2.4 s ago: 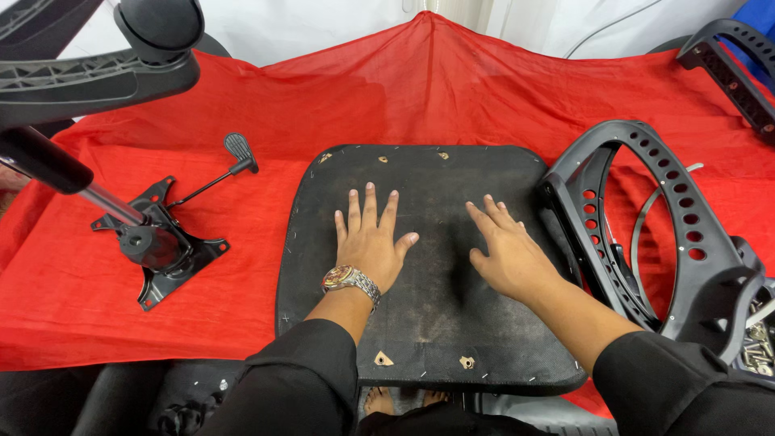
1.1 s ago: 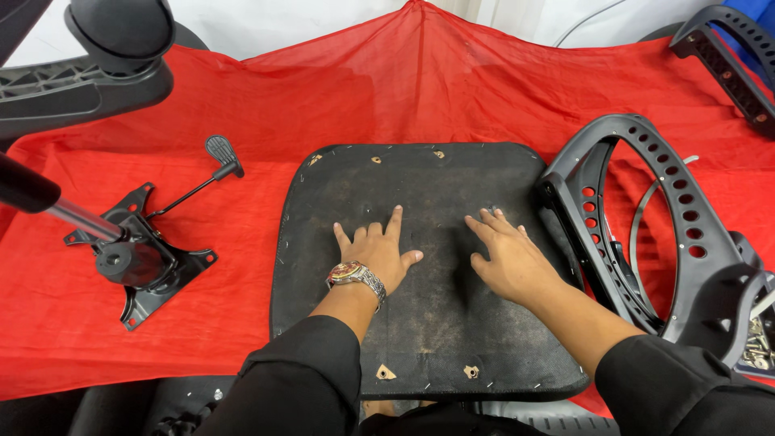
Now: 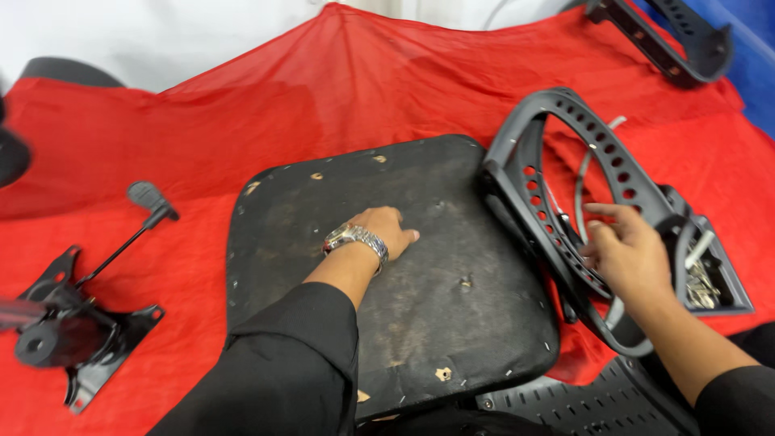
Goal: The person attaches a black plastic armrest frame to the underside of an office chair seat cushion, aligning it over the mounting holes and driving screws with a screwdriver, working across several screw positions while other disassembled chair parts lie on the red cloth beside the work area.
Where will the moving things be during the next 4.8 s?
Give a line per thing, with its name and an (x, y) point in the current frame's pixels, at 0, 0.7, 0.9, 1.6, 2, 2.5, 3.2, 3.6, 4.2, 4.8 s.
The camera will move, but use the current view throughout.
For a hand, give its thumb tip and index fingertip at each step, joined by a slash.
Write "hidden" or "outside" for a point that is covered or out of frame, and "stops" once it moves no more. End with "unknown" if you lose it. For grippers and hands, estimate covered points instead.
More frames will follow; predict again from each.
black plastic armrest frame with holes: (620, 177) (662, 178) (652, 173) (380, 192) (339, 224) (369, 206) (354, 206) (311, 213) (284, 220) (282, 228)
black-handled screwdriver: (564, 223) (564, 223) (564, 223) (564, 223) (565, 221) (566, 219) (500, 157) (344, 275) (316, 287) (317, 288)
small silver screw: hidden hidden hidden (279, 230) (274, 287) (288, 284) hidden hidden (276, 273) (282, 276)
left hand: (418, 235)/(398, 223) (506, 171)/(494, 195) (519, 198)/(512, 212) (335, 270)/(350, 279) (370, 314)/(393, 353) (428, 305)/(412, 295) (311, 311)/(309, 294) (306, 316)/(308, 296) (290, 328)/(318, 307) (294, 330)/(324, 309)
right hand: (591, 221)/(583, 208) (651, 303)/(680, 296) (654, 292)/(680, 289) (480, 240)/(491, 215) (511, 193)/(505, 193) (578, 243)/(588, 234) (517, 174)/(521, 150) (342, 278)/(356, 251) (307, 293)/(325, 261) (310, 292)/(327, 261)

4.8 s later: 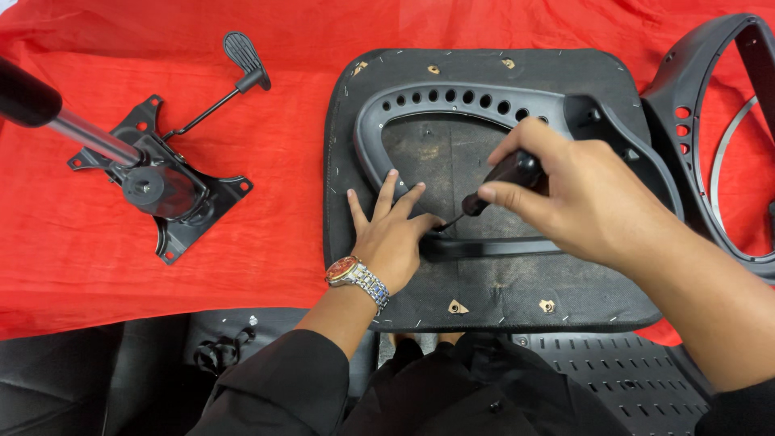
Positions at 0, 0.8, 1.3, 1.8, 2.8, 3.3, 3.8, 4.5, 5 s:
black-handled screwdriver: (483, 196) (469, 229) (464, 227) (460, 232) (466, 230) (471, 224) (476, 235) stops
left hand: (407, 241)/(440, 225) (422, 236)/(434, 240) (417, 236)/(434, 236) (419, 231)/(435, 237) (421, 231)/(433, 239) (421, 234)/(434, 238) (422, 237)/(437, 243) (423, 236)/(437, 239) (433, 238)/(437, 244)
right hand: (486, 198)/(503, 169) (473, 246)/(459, 225) (468, 215)/(463, 165) (460, 219)/(470, 195) (470, 229)/(464, 184) (499, 217)/(493, 178) (511, 233)/(512, 205) (494, 236)/(505, 218) (501, 229)/(504, 197)

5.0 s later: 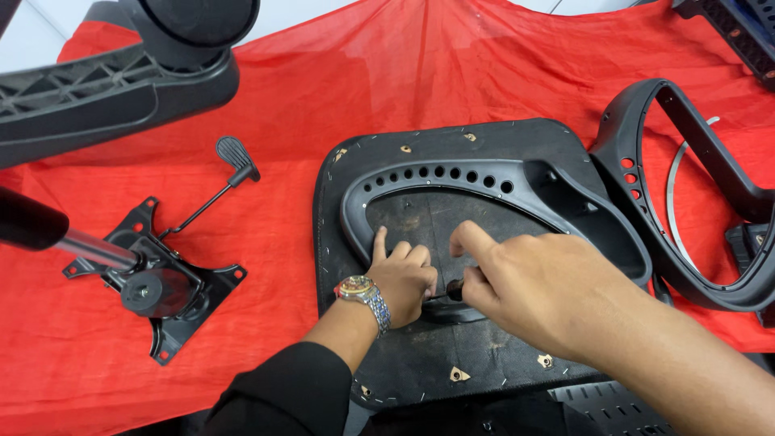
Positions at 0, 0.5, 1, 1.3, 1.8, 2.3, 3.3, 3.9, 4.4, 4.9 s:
black-handled screwdriver: (458, 289) (447, 291) (450, 295) (445, 297) (431, 300) (427, 299) (443, 286) (441, 285) (507, 241) (546, 221)
small silver screw: hidden hidden hidden hidden hidden hidden hidden hidden (437, 291) (445, 268)
left hand: (420, 294)/(425, 299) (425, 301)/(427, 304) (426, 300)/(426, 303) (429, 296)/(431, 301) (419, 297)/(429, 295) (414, 293)/(429, 283) (424, 299)/(429, 294) (424, 302)/(426, 293) (433, 297)/(435, 290) (429, 262)/(436, 262)
right hand: (480, 282)/(478, 251) (464, 288)/(472, 264) (463, 288)/(461, 249) (469, 318)/(446, 281) (431, 304)/(397, 265) (417, 313)/(394, 265) (441, 271)/(445, 243) (444, 294)/(423, 265) (536, 217)/(527, 208) (593, 219)/(589, 219)

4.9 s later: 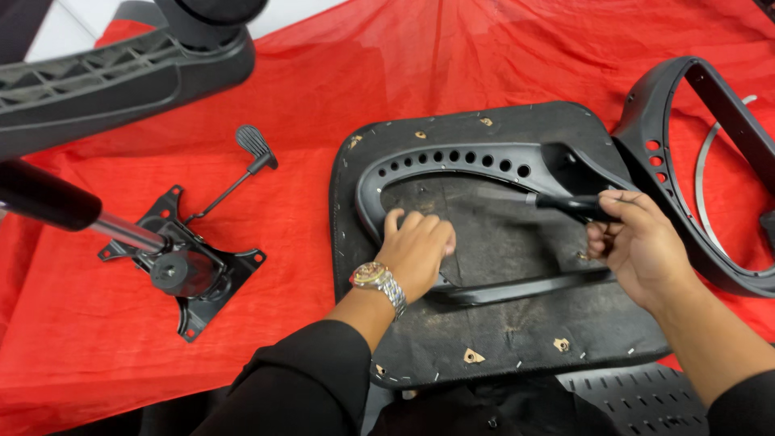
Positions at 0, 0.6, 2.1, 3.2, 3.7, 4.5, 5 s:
black plastic armrest frame with holes: (486, 167) (487, 161) (444, 155) (462, 164) (463, 159) (471, 159) (475, 167)
black-handled screwdriver: (557, 203) (549, 205) (413, 209) (397, 225) (399, 207) (400, 217) (386, 215)
small silver screw: (455, 254) (464, 227) hidden hidden hidden hidden hidden
left hand: (438, 248)/(446, 247) (442, 211)/(451, 212) (385, 244)/(395, 227) (375, 246)/(393, 235) (391, 245)/(397, 242) (391, 247)/(396, 246) (389, 248)/(390, 247)
right hand: (606, 199)/(602, 200) (602, 200)/(585, 201) (409, 203)/(421, 178) (407, 227)/(382, 202) (388, 218)/(399, 194) (394, 195)/(408, 176) (379, 220)/(379, 187)

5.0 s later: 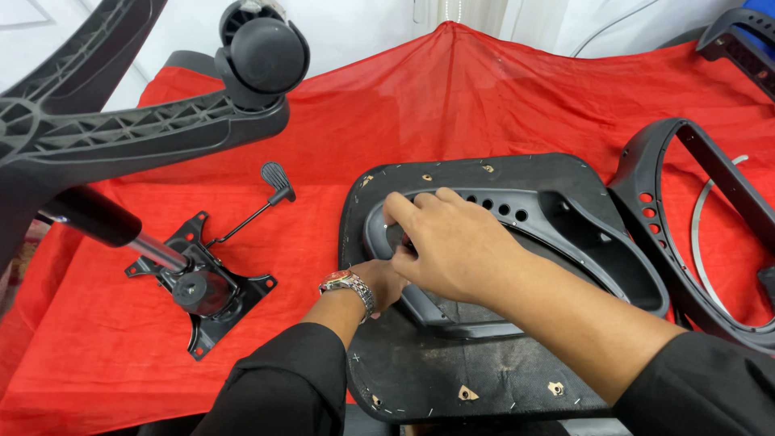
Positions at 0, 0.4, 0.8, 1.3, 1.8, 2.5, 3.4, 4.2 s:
right hand: (400, 248)/(401, 220) (407, 245)/(413, 228) (410, 239)/(419, 216) (408, 242)/(421, 220) (409, 271)/(398, 239) (387, 244)/(379, 215) (391, 235)/(382, 216) (393, 251)/(379, 215)

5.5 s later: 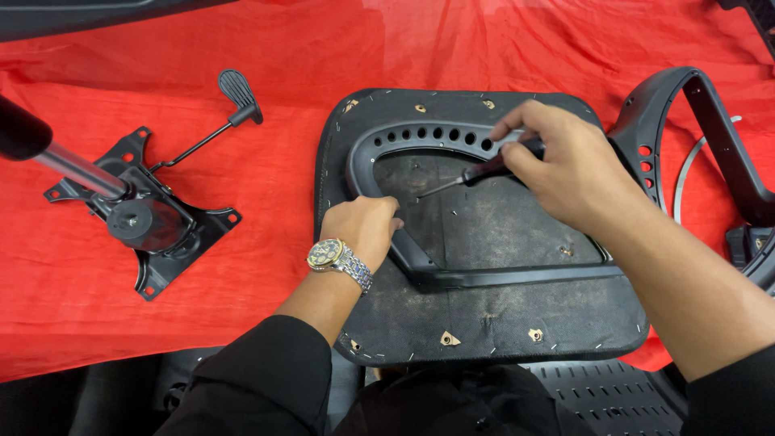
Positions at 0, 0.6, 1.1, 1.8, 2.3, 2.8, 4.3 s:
black plastic armrest frame with holes: (469, 144) (485, 148) (485, 148) (491, 156) (471, 150) (487, 152) (458, 157)
black-handled screwdriver: (482, 172) (537, 195) (555, 201) (581, 203) (636, 177) (637, 277) (590, 162)
left hand: (400, 220)/(391, 215) (438, 218)/(425, 218) (456, 211)/(448, 212) (393, 214)/(338, 175) (370, 198)/(319, 147) (379, 200)/(355, 217) (401, 224)/(380, 237)
right hand: (504, 147)/(501, 134) (576, 177)/(566, 175) (593, 183)/(582, 182) (608, 200)/(603, 178) (626, 199)/(610, 175) (573, 302)/(532, 250) (580, 184)/(564, 151)

